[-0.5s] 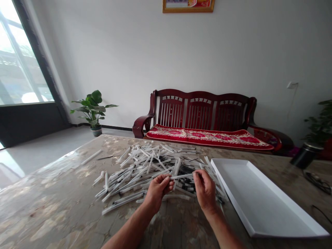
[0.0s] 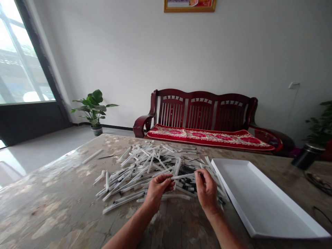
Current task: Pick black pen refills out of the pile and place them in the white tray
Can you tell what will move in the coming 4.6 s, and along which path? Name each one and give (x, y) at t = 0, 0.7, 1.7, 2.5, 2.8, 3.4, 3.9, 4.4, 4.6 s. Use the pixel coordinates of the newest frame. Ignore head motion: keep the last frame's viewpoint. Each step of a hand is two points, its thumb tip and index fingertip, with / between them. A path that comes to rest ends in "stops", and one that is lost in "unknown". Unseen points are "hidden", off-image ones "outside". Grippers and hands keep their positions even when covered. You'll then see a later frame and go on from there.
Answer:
translucent white pen: hidden hidden hidden hidden hidden hidden hidden (150, 165) (144, 162)
left hand: (173, 179)/(171, 177) (177, 180)/(175, 180) (173, 183)/(177, 176) (162, 175)/(166, 168) (146, 171)/(149, 164) (128, 197)/(132, 188) (128, 188)/(133, 187) (149, 170)/(148, 176) (143, 165)/(142, 171)
right hand: (197, 173)/(195, 175) (199, 171)/(197, 174) (188, 176)/(185, 175) (184, 181)/(183, 175) (166, 204)/(165, 204) (167, 195)/(166, 193) (171, 193)/(170, 191) (172, 190)/(170, 192) (172, 189)/(170, 192)

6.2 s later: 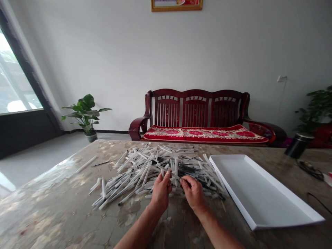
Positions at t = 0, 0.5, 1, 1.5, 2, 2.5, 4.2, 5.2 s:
translucent white pen: hidden hidden hidden hidden hidden hidden (153, 167) (164, 167)
left hand: (171, 170)/(169, 176) (171, 174)/(168, 181) (171, 173)/(170, 179) (170, 173)/(169, 180) (171, 174)/(169, 180) (170, 173)/(169, 180) (151, 165)/(151, 164) (165, 170)/(165, 173)
right hand: (181, 178)/(180, 183) (182, 178)/(180, 185) (183, 178)/(180, 183) (183, 178)/(180, 178) (182, 178)/(181, 174) (182, 177)/(181, 173) unknown

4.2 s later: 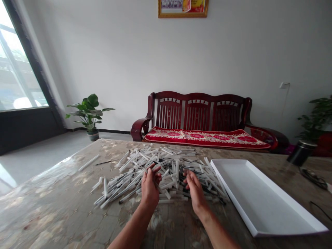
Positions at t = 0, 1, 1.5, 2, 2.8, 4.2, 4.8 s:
translucent white pen: (155, 168) (165, 169) (177, 177) (181, 180) stops
left hand: (153, 166)/(153, 165) (167, 171)/(166, 175) (175, 181)/(176, 180) (177, 184)/(180, 181) stops

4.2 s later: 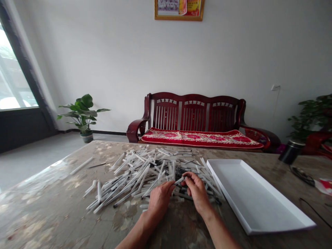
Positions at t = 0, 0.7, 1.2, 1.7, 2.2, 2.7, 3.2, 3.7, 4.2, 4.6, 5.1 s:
left hand: (173, 186)/(177, 185) (173, 187)/(176, 185) (160, 176)/(161, 172) (163, 182)/(164, 170) (142, 174)/(143, 167) (127, 187)/(127, 185) (129, 181)/(129, 184) (172, 188)/(173, 184) stops

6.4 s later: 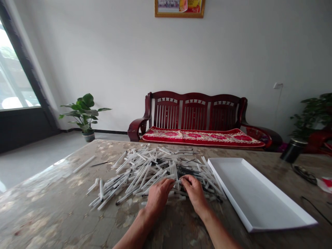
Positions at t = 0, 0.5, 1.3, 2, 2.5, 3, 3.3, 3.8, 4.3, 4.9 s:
translucent white pen: (176, 181) (206, 165) hidden hidden hidden hidden hidden hidden hidden hidden
translucent white pen: hidden hidden hidden hidden hidden hidden hidden hidden (143, 170) (173, 181)
left hand: (171, 184)/(175, 184) (163, 178)/(166, 177) (145, 172)/(146, 168) (140, 177)/(139, 172) (142, 168)/(144, 169) (129, 177)/(131, 177) (130, 195)/(134, 189) (133, 199)/(136, 192) (146, 173)/(141, 179) (166, 176)/(166, 176)
right hand: (180, 178)/(179, 181) (204, 169)/(201, 171) (184, 175)/(182, 178) (174, 186)/(172, 193) (170, 193)/(168, 199) (175, 213)/(173, 230) (172, 228)/(166, 222) (165, 216)/(158, 206) (165, 211)/(157, 202) (180, 179)/(175, 182)

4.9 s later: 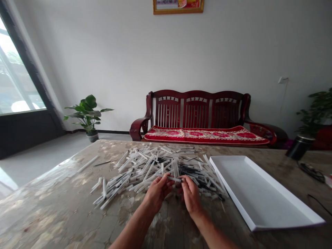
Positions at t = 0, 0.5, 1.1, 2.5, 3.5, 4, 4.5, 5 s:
translucent white pen: (174, 179) (175, 178) (175, 177) (175, 176) (175, 177) (176, 176) (208, 162) hidden
left hand: (168, 175)/(168, 175) (169, 175)/(169, 175) (171, 172)/(169, 175) (170, 172)/(167, 178) (170, 171)/(168, 178) (172, 172)/(169, 176) (165, 170)/(163, 172) (161, 166)/(160, 165)
right hand: (181, 178)/(176, 180) (181, 177)/(181, 184) (183, 177)/(181, 179) (183, 175)/(181, 176) (184, 175)/(181, 172) (183, 174)/(181, 176) (205, 168)/(203, 168) (195, 172)/(193, 170)

